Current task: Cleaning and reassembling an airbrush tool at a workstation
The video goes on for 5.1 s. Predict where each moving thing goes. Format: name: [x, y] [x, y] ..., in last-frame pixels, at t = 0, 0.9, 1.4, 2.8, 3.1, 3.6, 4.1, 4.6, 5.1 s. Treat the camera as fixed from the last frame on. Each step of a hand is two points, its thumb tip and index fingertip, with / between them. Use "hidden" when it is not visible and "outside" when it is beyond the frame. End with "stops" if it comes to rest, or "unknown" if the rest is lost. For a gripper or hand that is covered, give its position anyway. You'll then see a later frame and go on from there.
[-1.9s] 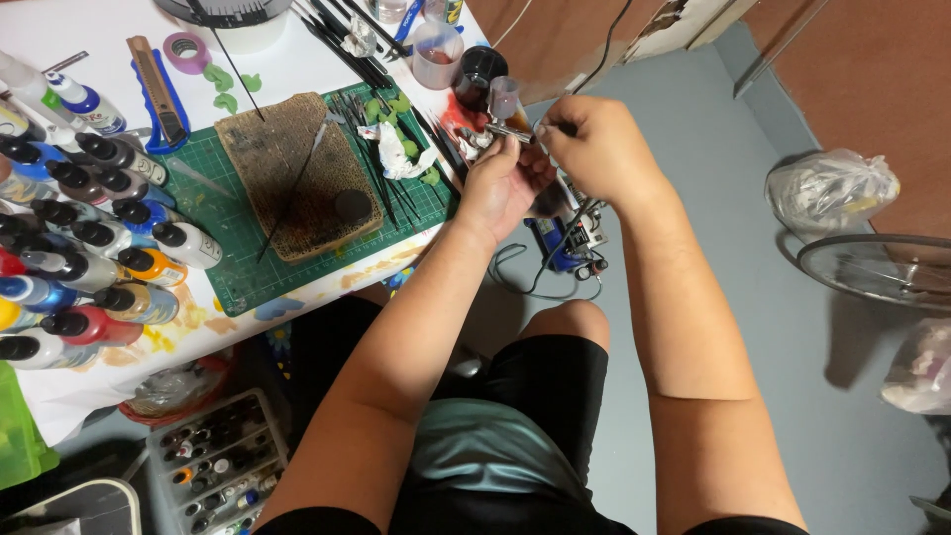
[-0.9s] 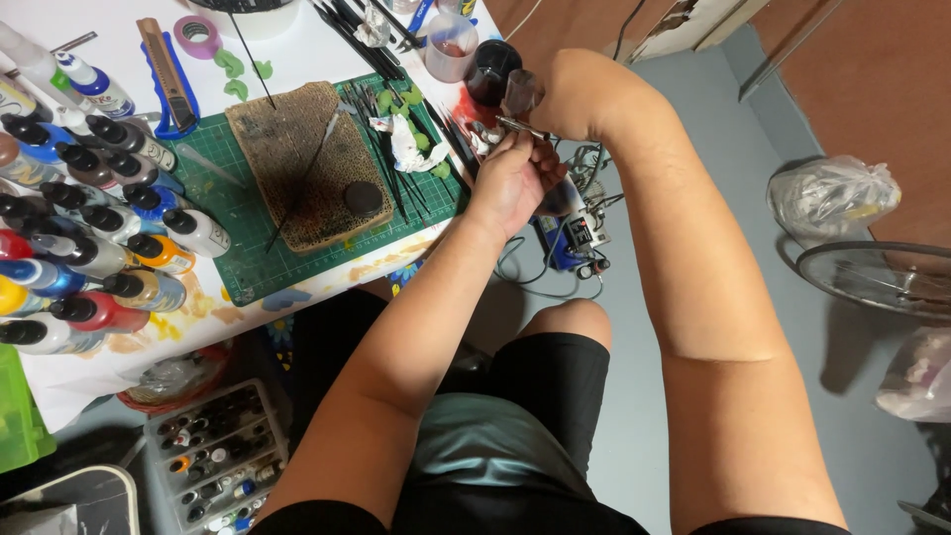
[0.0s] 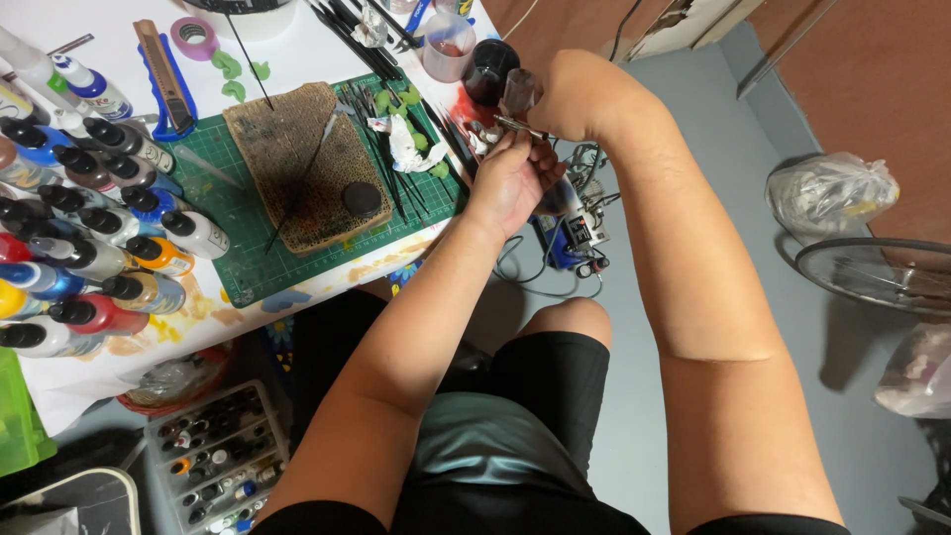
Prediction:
silver airbrush with paint cup: [519, 123] [519, 123] [519, 123] [522, 123] [522, 123] [523, 123] [521, 140] [553, 175] [548, 160]
thin dark air hose: [541, 269] [540, 268] [540, 268] [586, 280] [608, 292] [578, 284] [573, 282] [635, 325] [632, 313]
left hand: [530, 133]/[532, 142] [530, 133]/[532, 142] [530, 132]/[532, 142] [526, 128]/[533, 139] [520, 131]/[531, 147] [520, 128]/[535, 144] [513, 147]/[522, 172] [549, 182]/[555, 202] [540, 159]/[552, 175]
right hand: [542, 113]/[562, 121] [532, 110]/[567, 116] [544, 116]/[567, 118] [634, 211]/[631, 209] [661, 277]/[659, 276] [619, 291]/[616, 286] [603, 285]/[603, 281] [587, 297]/[586, 297] [582, 293]/[583, 296]

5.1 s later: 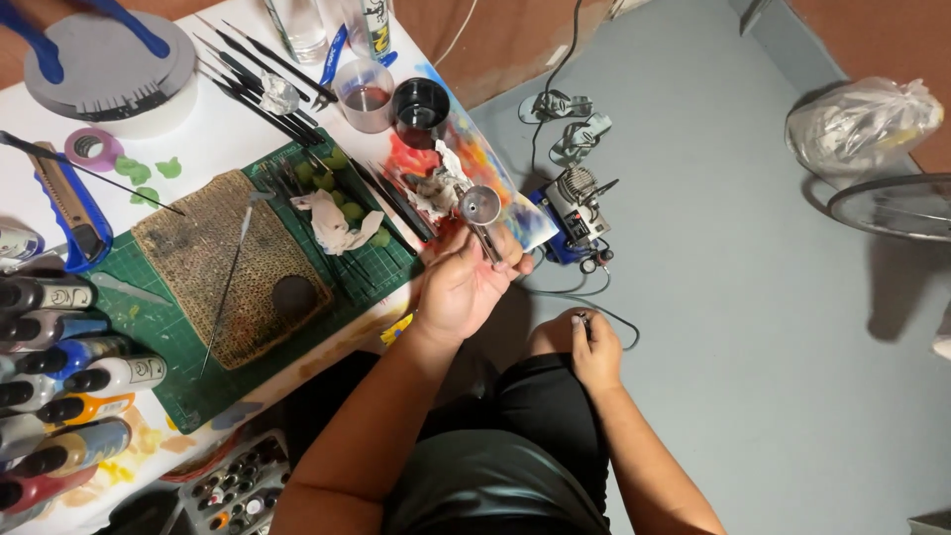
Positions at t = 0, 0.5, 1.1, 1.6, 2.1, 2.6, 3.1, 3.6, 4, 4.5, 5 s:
silver airbrush with paint cup: [483, 232] [483, 241] [456, 215] [458, 206] [475, 207] [498, 227] [499, 230] [499, 233] [498, 236] stops
thin dark air hose: [632, 331] [628, 325] [631, 324] [633, 326] [546, 298] [528, 272] [529, 276] [528, 276] [525, 274] stops
left hand: [473, 233]/[491, 246] [475, 238]/[489, 251] [459, 224]/[478, 242] [463, 218]/[477, 232] [492, 217]/[496, 228] [516, 236]/[524, 246] [520, 238]/[527, 244] [525, 244]/[531, 232] [522, 247]/[529, 232] stops
right hand: [575, 316]/[577, 317] [574, 315]/[577, 318] [575, 313]/[579, 323] [574, 315]/[578, 317] [578, 310]/[578, 300] [524, 270]/[529, 265] [525, 266]/[528, 266] [531, 270]/[525, 269] [528, 271]/[516, 271] [516, 272]/[516, 270] [517, 272]/[519, 269]

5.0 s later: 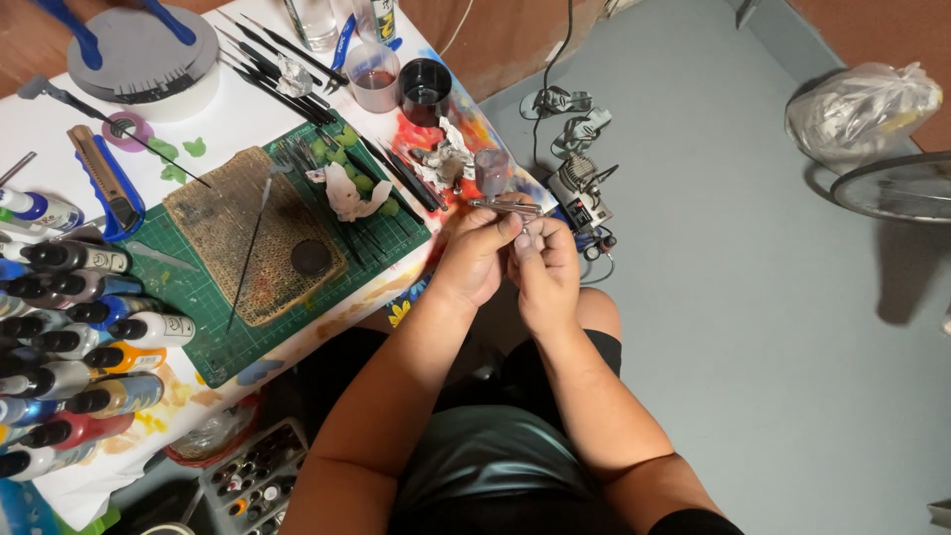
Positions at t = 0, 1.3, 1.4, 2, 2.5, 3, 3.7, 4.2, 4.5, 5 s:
silver airbrush with paint cup: [502, 205] [488, 201] [502, 191] [526, 183] [524, 197] [524, 211] [514, 232] [516, 251] [442, 257] [456, 278]
thin dark air hose: [526, 238] [618, 272] [625, 273] [639, 306] [533, 328] [516, 321] [620, 294] [591, 286] [471, 318] [472, 327]
left hand: [523, 212]/[530, 201] [511, 206]/[518, 202] [523, 206]/[535, 190] [538, 194]/[554, 189] [543, 196]/[548, 226] [532, 203]/[546, 242] [528, 216]/[541, 247] [508, 250]/[532, 261] [433, 260]/[461, 278] [444, 273]/[465, 296]
right hand: [524, 234]/[525, 232] [514, 233]/[513, 225] [534, 223]/[526, 232] [552, 222]/[543, 226] [543, 233]/[532, 235] [530, 250]/[522, 257] [516, 265]/[505, 269] [516, 283]/[509, 276] [542, 288]/[531, 293] [551, 288]/[545, 295]

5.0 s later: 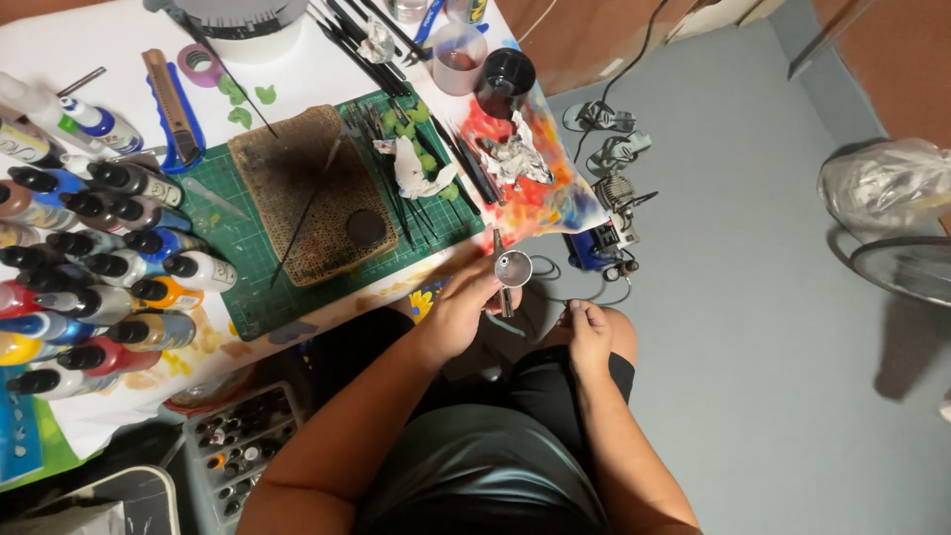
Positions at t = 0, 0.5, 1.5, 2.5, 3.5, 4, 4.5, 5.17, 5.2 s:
silver airbrush with paint cup: [505, 276] [525, 276] [527, 252] [456, 191] [450, 188] [444, 191] [444, 192] [456, 208] [466, 215]
thin dark air hose: [513, 328] [546, 325] [535, 338] [483, 293] [479, 286] [484, 284] [483, 283] [476, 288] [477, 288]
left hand: [494, 269]/[510, 296] [535, 275]/[547, 272] [524, 265]/[541, 276] [464, 210]/[482, 213] [453, 211]/[471, 216] [450, 214]/[471, 215] [449, 214]/[469, 218] [475, 219]/[492, 201] [483, 223]/[499, 202]
right hand: [575, 303]/[568, 309] [569, 303]/[561, 309] [568, 304]/[561, 311] [557, 170]/[557, 163] [562, 134]/[555, 125] [535, 171]/[541, 161] [531, 170]/[539, 161] [491, 264]/[491, 250] [484, 272]/[485, 254]

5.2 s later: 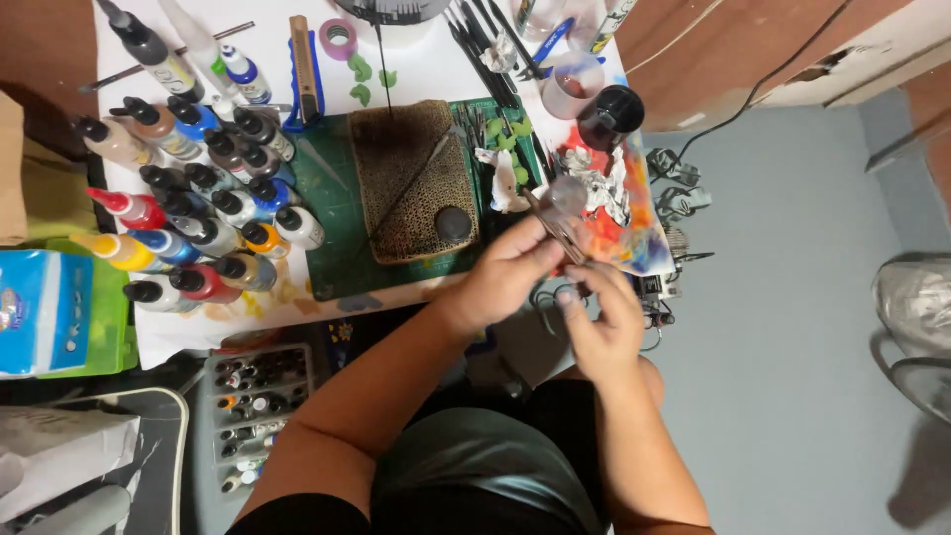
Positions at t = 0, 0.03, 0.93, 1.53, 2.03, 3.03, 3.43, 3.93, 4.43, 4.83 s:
silver airbrush with paint cup: [556, 227] [565, 236] [537, 158] [541, 187] stops
crumpled white tissue with blue stains: [504, 181] [504, 181] [500, 186] [513, 188] [531, 235] [578, 318] [694, 317] [701, 320] [703, 324] [726, 297]
clear labelled bottle with grey top: [606, 22] [606, 22] [606, 22] [606, 22] [606, 22] [606, 22] [606, 22] [606, 22] outside [810, 174]
thin dark air hose: [541, 305] [543, 305] [551, 321] [578, 333] [605, 344] stops
left hand: [566, 241]/[586, 227] [574, 246]/[595, 230] [494, 206]/[498, 213] [488, 175]/[481, 195] [525, 241]/[514, 236] [551, 281]/[556, 276] [651, 247]/[640, 253] outside outside [775, 204]/[798, 134]
right hand: [567, 286]/[570, 273] [559, 293]/[564, 275] [544, 189]/[549, 184] [585, 197]/[578, 175] [543, 238]/[532, 235] [597, 315]/[590, 304] [715, 310]/[715, 302] [709, 330]/[709, 311] [708, 334]/[713, 314] [730, 325]/[743, 284]

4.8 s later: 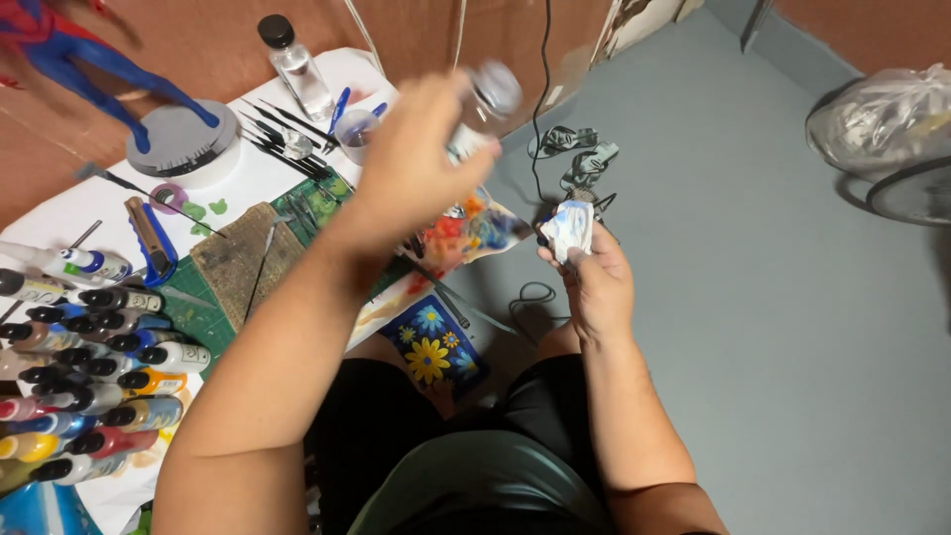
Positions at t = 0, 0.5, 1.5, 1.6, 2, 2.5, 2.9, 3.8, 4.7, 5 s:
crumpled white tissue with blue stains: [568, 230] [568, 211] [546, 227] [548, 227] [574, 168] [551, 150] [530, 214] [541, 246] [530, 247] [538, 248]
clear labelled bottle with grey top: [478, 116] [538, 230] [529, 229] [530, 229] [546, 202] [480, 161] [293, 73] [343, 42] [354, 82] [354, 82]
left hand: [492, 147]/[476, 90] [531, 254]/[539, 205] [516, 243]/[512, 228] [519, 244]/[516, 227] [553, 228]/[545, 168] [509, 183]/[473, 136] [319, 78]/[266, 36] [355, 58]/[313, 11] [428, 193]/[458, 195] [445, 196]/[447, 196]
right hand: [569, 252]/[564, 213] [575, 247]/[576, 202] [544, 257]/[545, 209] [542, 257]/[545, 206] [587, 214]/[572, 162] [551, 182]/[563, 127] [530, 238]/[530, 189] [546, 268]/[539, 226] [535, 265]/[533, 229] [543, 269]/[546, 231]

